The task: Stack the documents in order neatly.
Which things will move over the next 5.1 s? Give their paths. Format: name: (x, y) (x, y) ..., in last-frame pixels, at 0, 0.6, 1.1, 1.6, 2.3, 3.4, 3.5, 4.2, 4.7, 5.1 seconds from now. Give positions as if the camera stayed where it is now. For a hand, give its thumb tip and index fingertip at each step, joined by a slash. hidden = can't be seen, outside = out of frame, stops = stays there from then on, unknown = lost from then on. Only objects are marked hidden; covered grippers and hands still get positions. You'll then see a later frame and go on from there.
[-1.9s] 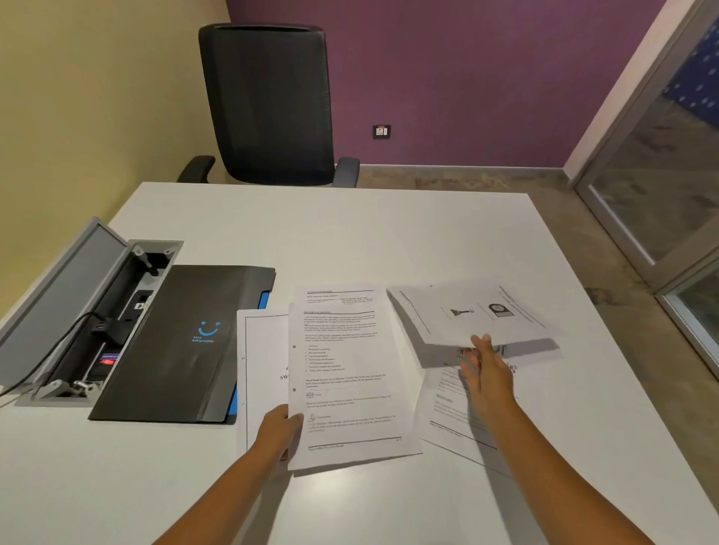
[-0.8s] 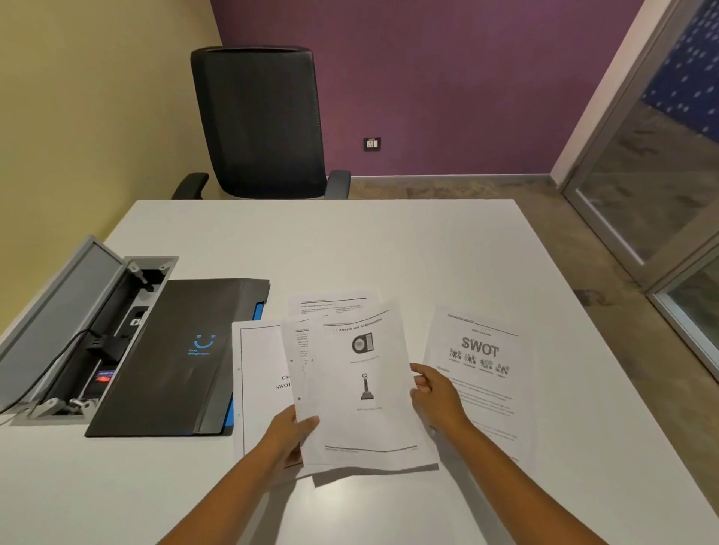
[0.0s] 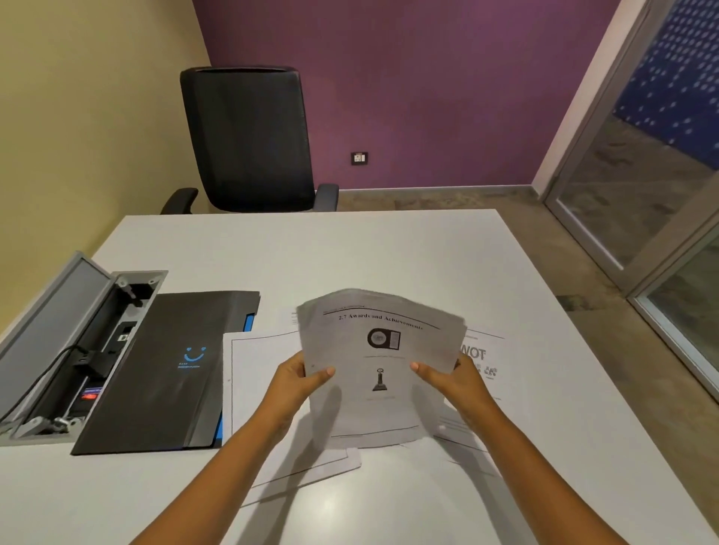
awards sheet with trophy pictures: (380, 371) (340, 355) (292, 389) (307, 378) (310, 353) (340, 450) (347, 415) (296, 410) (296, 408) (301, 394)
mostly blank sheet with one paragraph: (322, 311) (322, 311) (322, 311) (322, 311) (322, 311) (322, 311) (322, 311) (322, 311) (354, 352) (359, 326)
title page with border: (267, 393) (267, 393) (235, 407) (261, 394) hidden hidden hidden hidden hidden hidden
left hand: (333, 369)/(331, 349) (314, 371)/(310, 363) (241, 447)/(218, 452) (282, 420)/(275, 418) (299, 369)/(302, 350) (320, 384)/(320, 369) (321, 391)/(322, 377) (254, 442)/(246, 438) (257, 447)/(251, 446) (263, 436)/(257, 432)
right hand: (409, 364)/(418, 350) (418, 400)/(413, 383) (384, 430)/(376, 416) (379, 435)/(377, 429) (392, 361)/(399, 350) (381, 396)/(386, 385) (384, 411)/(384, 396) (394, 437)/(387, 425) (401, 412)/(403, 419) (422, 368)/(418, 381)

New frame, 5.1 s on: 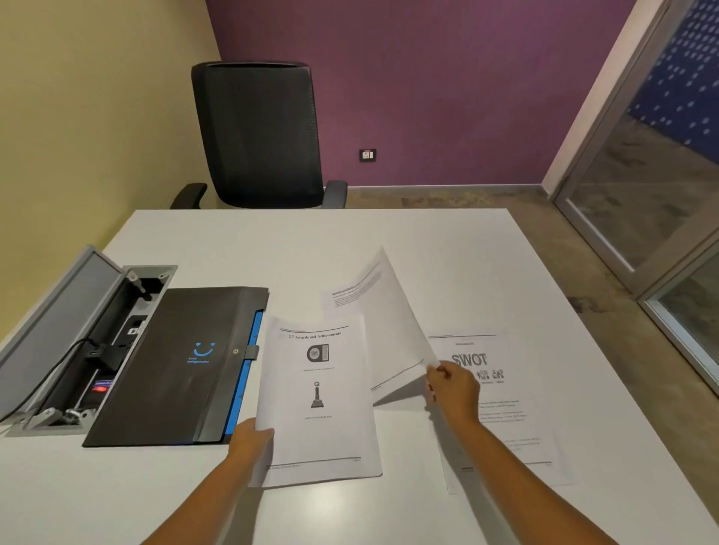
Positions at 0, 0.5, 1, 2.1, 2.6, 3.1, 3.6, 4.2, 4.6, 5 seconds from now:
awards sheet with trophy pictures: (318, 396) (300, 411) (300, 411) (300, 411) (300, 411) (300, 411) (300, 411) (300, 411) (300, 411) hidden
SWOT sheet: (490, 402) (490, 402) (490, 402) (383, 376) (370, 397) (413, 372) (412, 366) (407, 367) (345, 347) (330, 402)
mostly blank sheet with one paragraph: (380, 328) (387, 305) (340, 393) (323, 395) (309, 400) (349, 365) hidden hidden hidden hidden
left hand: (272, 432)/(266, 429) (297, 371)/(302, 380) (309, 413)/(305, 416) (312, 406)/(316, 418) (329, 429)/(328, 422) (352, 391)/(358, 385) (360, 358)/(361, 339) (364, 393)/(364, 374) (305, 369)/(302, 367) (291, 426)/(275, 423)
right hand: (432, 368)/(428, 382) (452, 348)/(448, 348) (436, 446)/(451, 410) (372, 437)/(356, 410) (379, 444)/(373, 425) (444, 400)/(446, 381) (435, 370)/(449, 357) (424, 412)/(435, 399) (404, 379)/(407, 369) (393, 423)/(398, 436)

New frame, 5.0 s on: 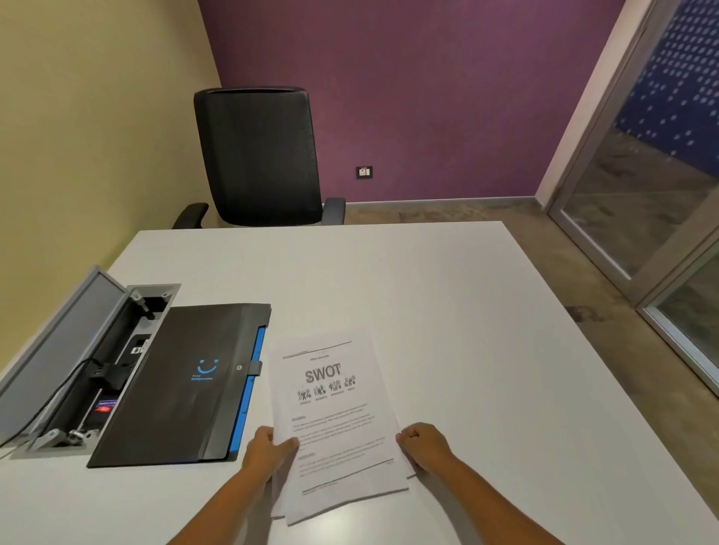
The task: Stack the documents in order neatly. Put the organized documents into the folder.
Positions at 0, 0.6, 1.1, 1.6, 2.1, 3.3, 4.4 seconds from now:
SWOT sheet: (335, 416) (350, 354) (368, 371) (366, 399) (368, 382) (361, 393) (445, 394)
left hand: (296, 441)/(279, 439) (314, 397)/(311, 382) (341, 370)/(330, 346) (328, 434)/(326, 406) (338, 357)/(330, 334) (327, 472)/(298, 417) (245, 436)/(228, 410)
right hand: (397, 436)/(403, 448) (409, 402)/(404, 389) (396, 368)/(406, 359) (411, 447)/(406, 437) (398, 375)/(405, 360) (399, 453)/(400, 437) (501, 443)/(509, 432)

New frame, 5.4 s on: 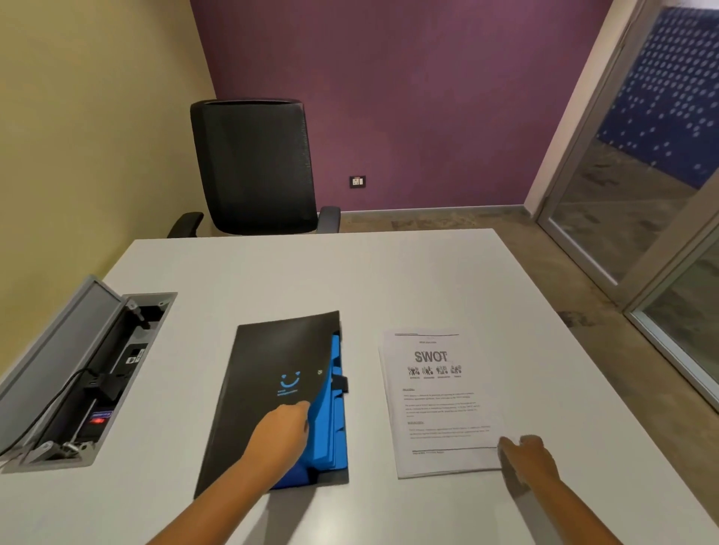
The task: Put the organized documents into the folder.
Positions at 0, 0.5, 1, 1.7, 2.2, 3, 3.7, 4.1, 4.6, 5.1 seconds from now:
black and blue smiley folder: (279, 398) (286, 398) (273, 402) (281, 389) (327, 405) (343, 409) (343, 411) (344, 413) (344, 413) (338, 415)
SWOT sheet: (442, 398) (429, 395) (427, 399) (405, 406) (392, 378) hidden hidden hidden hidden hidden
left hand: (302, 410)/(306, 413) (315, 414)/(316, 401) (296, 434)/(292, 435) (303, 409)/(299, 426) (358, 428)/(351, 442) (402, 448)/(382, 445) outside/(313, 419) (341, 524)/(311, 411) (326, 532)/(316, 440) (337, 536)/(340, 444)
right hand: (498, 443)/(517, 445) (459, 437)/(479, 454) (459, 464)/(453, 443) (459, 458)/(451, 443) (425, 418)/(411, 394) (399, 445)/(406, 432) (395, 393)/(403, 412) (428, 393)/(414, 399) (384, 410)/(392, 415) (377, 415)/(382, 414)

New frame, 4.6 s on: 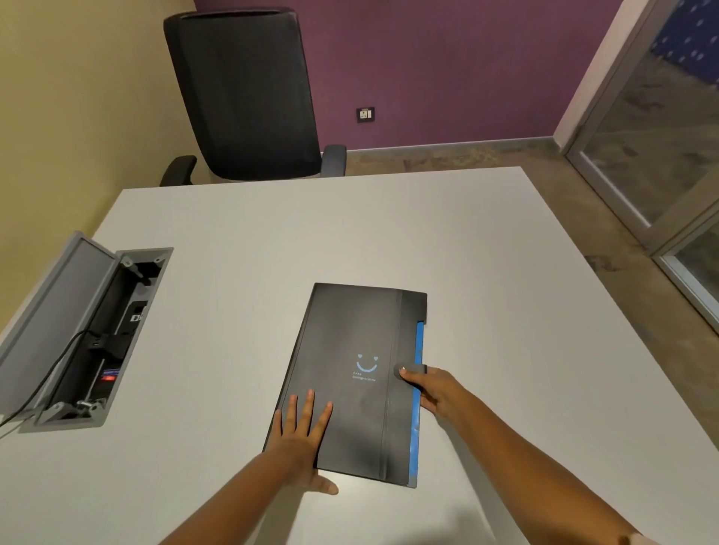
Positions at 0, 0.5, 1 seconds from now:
black and blue smiley folder: (353, 376) (346, 379) (206, 360)
left hand: (337, 490)/(325, 401) (348, 494)/(350, 406) (284, 423)/(263, 374)
right hand: (396, 372)/(404, 374) (388, 377)/(393, 374) (371, 369)/(369, 356)

